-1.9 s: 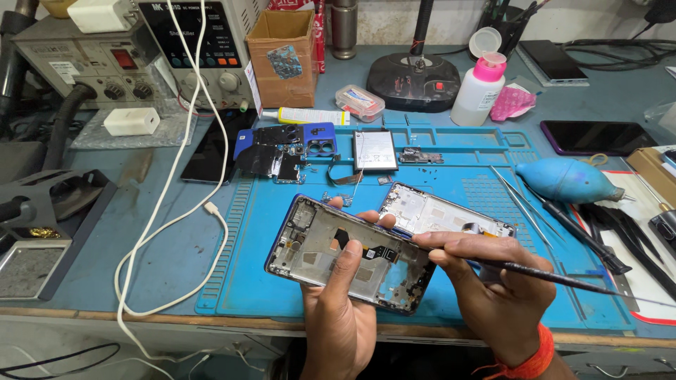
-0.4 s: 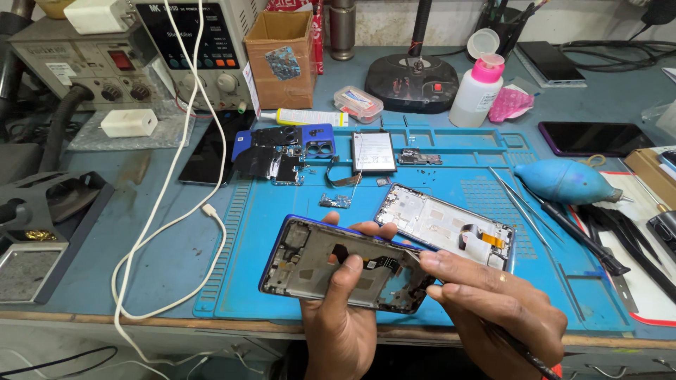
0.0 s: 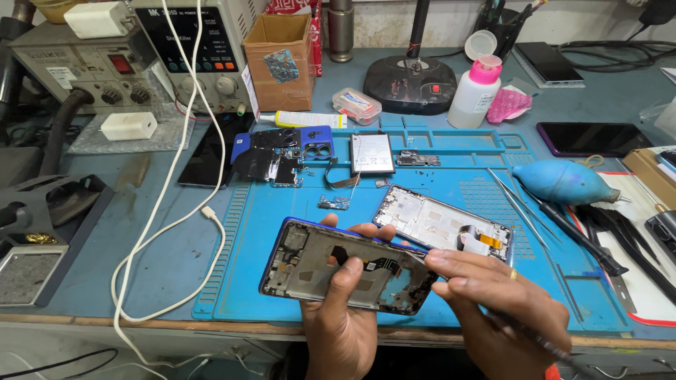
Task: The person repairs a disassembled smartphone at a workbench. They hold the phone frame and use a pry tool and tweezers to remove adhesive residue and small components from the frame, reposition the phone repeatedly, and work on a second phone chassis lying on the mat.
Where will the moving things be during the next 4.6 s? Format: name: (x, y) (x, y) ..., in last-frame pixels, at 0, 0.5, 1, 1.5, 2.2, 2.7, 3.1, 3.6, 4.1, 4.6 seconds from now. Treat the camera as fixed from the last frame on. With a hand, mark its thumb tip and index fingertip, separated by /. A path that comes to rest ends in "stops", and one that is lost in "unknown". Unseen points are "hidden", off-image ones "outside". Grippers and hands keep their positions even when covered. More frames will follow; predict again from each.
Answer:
blue-edged phone frame with screen: (350, 266) (350, 264) (358, 247) (357, 230) (361, 233) (361, 234) (362, 237) (359, 237) (354, 246) (352, 246)
long black pry tool: (523, 332) (531, 325) (461, 206) (456, 224) (449, 225) (443, 225) (443, 226) (448, 228) (539, 229) (552, 275)
left hand: (357, 263)/(336, 216) (358, 258)/(333, 213) (368, 244)/(352, 191) (373, 224)/(369, 191) (378, 225)/(379, 194) (379, 228)/(378, 193) (380, 229)/(385, 200) (373, 229)/(377, 198) (365, 240)/(363, 207) (362, 240)/(351, 203)
right hand: (430, 283)/(455, 276) (449, 282)/(469, 272) (443, 241)/(429, 235) (425, 246)/(422, 233) (429, 247)/(429, 242) (429, 247)/(432, 243) (430, 249)/(435, 245) (428, 253)/(434, 245) (511, 234)/(497, 230) (440, 256)/(459, 247)

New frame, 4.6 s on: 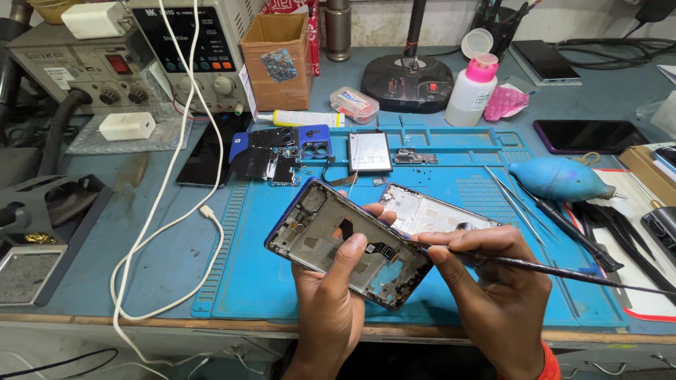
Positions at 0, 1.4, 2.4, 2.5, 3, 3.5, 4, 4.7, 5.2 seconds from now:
long black pry tool: (549, 270) (515, 292) (519, 305) (503, 282) (487, 277) (544, 304) (556, 271) (543, 276) (524, 298)
left hand: (360, 237)/(348, 201) (360, 239)/(344, 200) (360, 236)/(345, 195) (361, 237)/(346, 195) (362, 235)/(345, 194) (356, 232)/(336, 192) (361, 236)/(344, 194) stops
right hand: (438, 253)/(457, 244) (425, 260)/(446, 252) (421, 257)/(436, 251) (422, 253)/(437, 245) (416, 249)/(430, 244) (433, 254)/(463, 249) (433, 250)/(458, 241) (429, 253)/(456, 245) (423, 257)/(440, 253)

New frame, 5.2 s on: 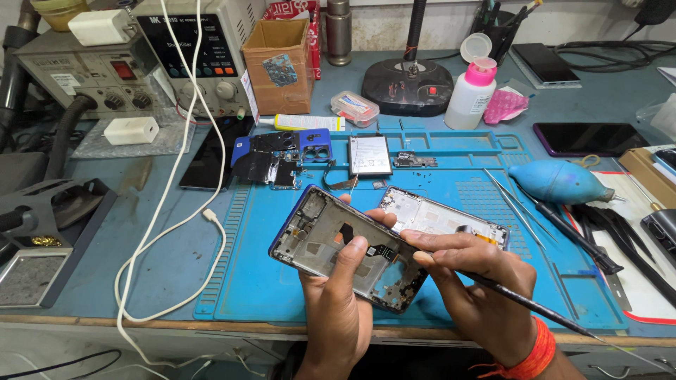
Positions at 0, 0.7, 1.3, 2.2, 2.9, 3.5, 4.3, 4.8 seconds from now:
blue-edged phone frame with screen: (350, 249) (348, 249) (351, 251) (350, 251) (332, 274) (337, 258) stops
long black pry tool: (523, 301) (493, 322) (575, 260) (454, 232) (484, 210) (496, 202) (523, 219) (501, 214)
small gold flex cable: hidden hidden hidden hidden (430, 227) (441, 223) (436, 231) (421, 245)
left hand: (362, 242)/(346, 201) (360, 242)/(344, 201) (360, 241)/(344, 199) (363, 243)/(347, 200) (330, 258)/(254, 248) (395, 266)/(368, 221) (415, 213)/(421, 214) (423, 238)/(434, 230)
right hand: (423, 261)/(440, 256) (410, 265)/(432, 262) (481, 243)/(479, 232) (425, 247)/(430, 239) (441, 235)/(442, 232) (452, 227)/(453, 222) (445, 240)/(443, 231) (437, 250)/(434, 240)

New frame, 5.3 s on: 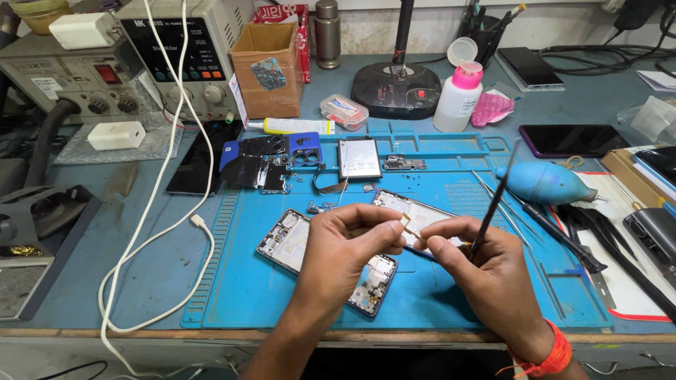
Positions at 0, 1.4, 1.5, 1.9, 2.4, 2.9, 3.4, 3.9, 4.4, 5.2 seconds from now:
blue-edged phone frame with screen: (325, 263) (325, 263) (325, 263) (325, 263) (325, 263) (325, 263) (325, 263) (325, 263) (325, 263) (313, 280)
long black pry tool: (491, 209) (482, 202) (482, 202) (482, 198) (491, 200) (481, 200) (477, 201) (467, 198) (457, 200) (449, 200)
small gold flex cable: (409, 229) (411, 241) (412, 241) (413, 234) (363, 217) (325, 204) (333, 208) hidden hidden (323, 207)
left hand: (396, 225)/(401, 218) (400, 238)/(400, 232) (401, 239)/(401, 233) (398, 239)/(401, 222) (229, 182)/(247, 199) (318, 198)/(317, 198) (328, 212)/(316, 206) (326, 208)/(329, 202) (343, 235)/(338, 215) (318, 311)/(328, 237)
right hand: (432, 245)/(425, 236) (431, 252)/(426, 256) (432, 252)/(426, 256) (435, 248)/(430, 253) (441, 239)/(429, 238) (435, 243)/(426, 245) (433, 244)/(424, 247) (456, 226)/(425, 224) (461, 228)/(427, 230) (444, 230)/(426, 241)

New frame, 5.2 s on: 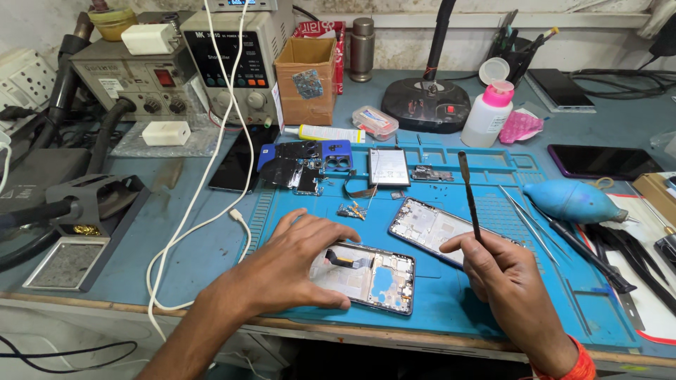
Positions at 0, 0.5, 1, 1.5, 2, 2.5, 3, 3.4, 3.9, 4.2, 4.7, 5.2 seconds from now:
blue-edged phone frame with screen: (349, 274) (350, 242) (351, 266) (357, 226) (344, 232) (391, 284) (384, 273) (391, 241) (383, 285) (384, 295) (397, 263) (362, 227)
long black pry tool: (473, 213) (484, 214) (479, 213) (482, 212) (479, 213) (481, 219) (467, 211) (452, 214) (484, 217) (509, 220) (506, 231) (506, 231)
white cleaning cloth: (641, 218) (641, 218) (641, 218) (641, 218) (641, 218) (641, 218) (641, 218) (641, 218) (641, 218) (641, 218) (641, 218) (651, 198)
left hand: (341, 310)/(354, 241) (339, 280)/(344, 214) (339, 299)/(361, 235) (334, 265)/(345, 205) (326, 207)/(364, 211) (383, 254)/(390, 218) (388, 251)/(376, 212) (397, 243)/(347, 170) (375, 320)/(414, 305) (387, 329)/(401, 315) (368, 290)/(354, 278) (330, 226)/(320, 209)
right hand: (467, 241)/(449, 251) (474, 238)/(449, 249) (471, 239)/(446, 250) (473, 238)/(446, 249) (464, 242)/(444, 252) (448, 253)/(434, 252) (435, 254)/(422, 253) (413, 269)/(412, 257) (486, 236)/(472, 228) (509, 227)/(508, 213) (671, 181)/(672, 174) (650, 173)/(651, 182)

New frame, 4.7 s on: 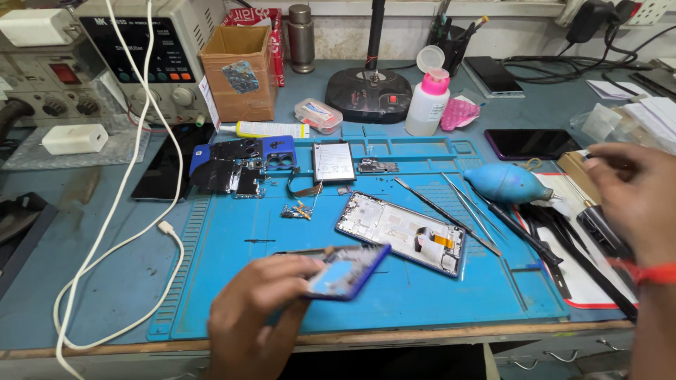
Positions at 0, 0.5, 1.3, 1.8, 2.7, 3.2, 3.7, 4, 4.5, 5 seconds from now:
blue-edged phone frame with screen: (322, 270) (299, 233) (311, 247) (317, 254) (351, 284) (345, 285) (358, 289) (356, 288) (311, 237) (320, 263)
white cleaning cloth: (567, 198) (570, 175) (457, 66) (445, 159) (348, 213) (334, 285) (359, 208) (363, 209) (531, 170) (526, 185)
silver metal tweezers: (471, 207) (471, 207) (471, 207) (471, 207) (471, 207) (471, 207) (471, 207) (471, 207) (471, 207) (459, 199)
left hand: (316, 291)/(299, 281) (272, 228)/(263, 211) (285, 235)/(273, 219) (287, 231)/(276, 205) (335, 248)/(350, 216) (327, 246)/(345, 223) (338, 243)/(358, 219) (335, 240)/(356, 209) (255, 218)/(247, 189) (283, 231)/(248, 200)
right hand: (586, 157)/(587, 150) (569, 151)/(570, 159) (453, 78)/(455, 61) (452, 154)/(438, 138) (373, 228)/(356, 214) (362, 280)/(337, 271) (385, 234)/(355, 218) (390, 240)/(361, 219) (518, 176)/(513, 164) (462, 205)/(469, 191)

